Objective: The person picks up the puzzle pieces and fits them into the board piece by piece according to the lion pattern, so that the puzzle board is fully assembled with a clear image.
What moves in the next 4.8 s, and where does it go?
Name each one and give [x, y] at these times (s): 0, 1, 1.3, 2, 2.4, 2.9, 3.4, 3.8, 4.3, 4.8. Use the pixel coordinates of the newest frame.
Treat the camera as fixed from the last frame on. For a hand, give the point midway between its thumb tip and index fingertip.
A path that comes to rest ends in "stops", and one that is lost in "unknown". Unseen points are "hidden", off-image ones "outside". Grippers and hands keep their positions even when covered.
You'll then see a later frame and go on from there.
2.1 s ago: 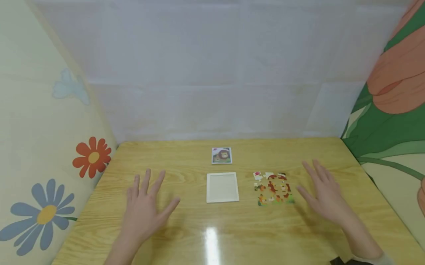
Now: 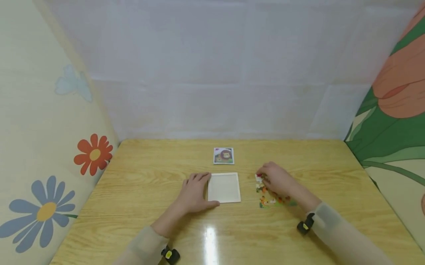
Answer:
white puzzle piece with pink butterfly: [259, 178] [246, 175] [237, 177] [224, 179] [219, 180] [215, 180] stops
right hand: [245, 176] [231, 173] [224, 174] [210, 177] [207, 178] [203, 178] [204, 178] [203, 178] [203, 178] [207, 170]

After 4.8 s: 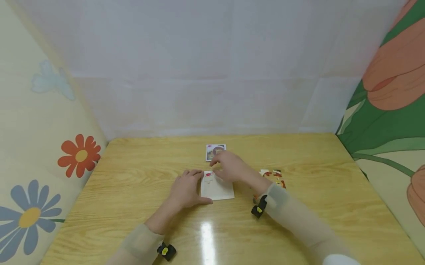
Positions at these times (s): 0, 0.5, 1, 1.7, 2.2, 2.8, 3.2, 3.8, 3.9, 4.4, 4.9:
white puzzle piece with brown mane edge: [266, 173] [266, 173] [266, 173] [266, 173] [264, 174] [263, 171] [252, 162] [233, 161] [230, 163] [217, 172] [216, 175]
right hand: [199, 167] [227, 147] [246, 156] [248, 169] [249, 174] [247, 170] [236, 164] [218, 163] [215, 164] [204, 171] [202, 175]

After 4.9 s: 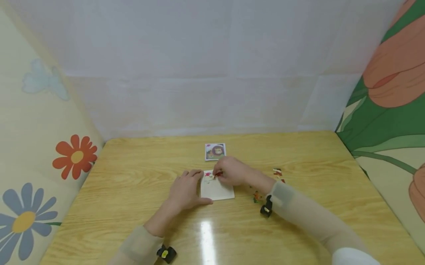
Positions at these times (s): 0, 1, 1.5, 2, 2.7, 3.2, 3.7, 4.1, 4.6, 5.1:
corner puzzle piece with mane and dark leaf: [278, 172] [278, 172] [278, 172] [278, 172] [278, 172] [277, 171] [277, 171] [274, 168] [263, 164] [246, 167]
right hand: [203, 175] [202, 177] [202, 177] [222, 159] [253, 159] [260, 166] [261, 169] [259, 167] [247, 163] [231, 167]

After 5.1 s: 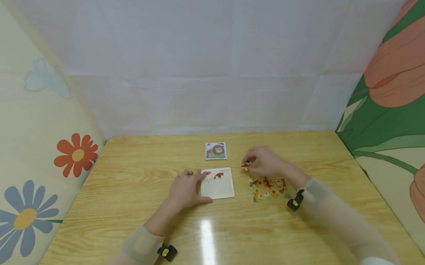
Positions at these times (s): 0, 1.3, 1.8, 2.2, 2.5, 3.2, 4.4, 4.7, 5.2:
corner puzzle piece with mane and dark leaf: [246, 166] [226, 173] stops
right hand: [232, 166] [212, 174] [211, 174] [211, 174] [211, 174] [220, 165] [239, 181] stops

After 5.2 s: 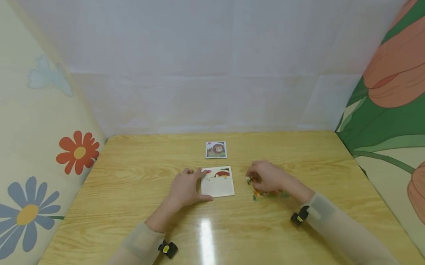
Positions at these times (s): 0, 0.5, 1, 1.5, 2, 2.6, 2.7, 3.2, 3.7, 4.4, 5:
green and orange puzzle piece with lion tail: [251, 180] [237, 174] [219, 179] [210, 181] stops
right hand: [236, 179] [223, 173] [205, 178] [197, 179] [194, 177] [197, 180] [197, 180] [196, 180] [204, 170] [239, 163] [252, 173]

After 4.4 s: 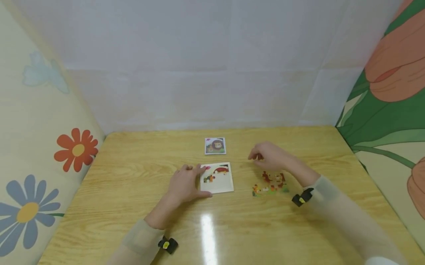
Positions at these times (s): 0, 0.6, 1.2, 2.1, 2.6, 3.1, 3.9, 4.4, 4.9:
orange and brown puzzle piece with lion mane: [267, 177] [267, 177] [267, 176] [251, 169] [227, 171] [218, 176] stops
right hand: [238, 159] [251, 169] [251, 176] [235, 169] [214, 171] [205, 175] [204, 177] [204, 177] [213, 162]

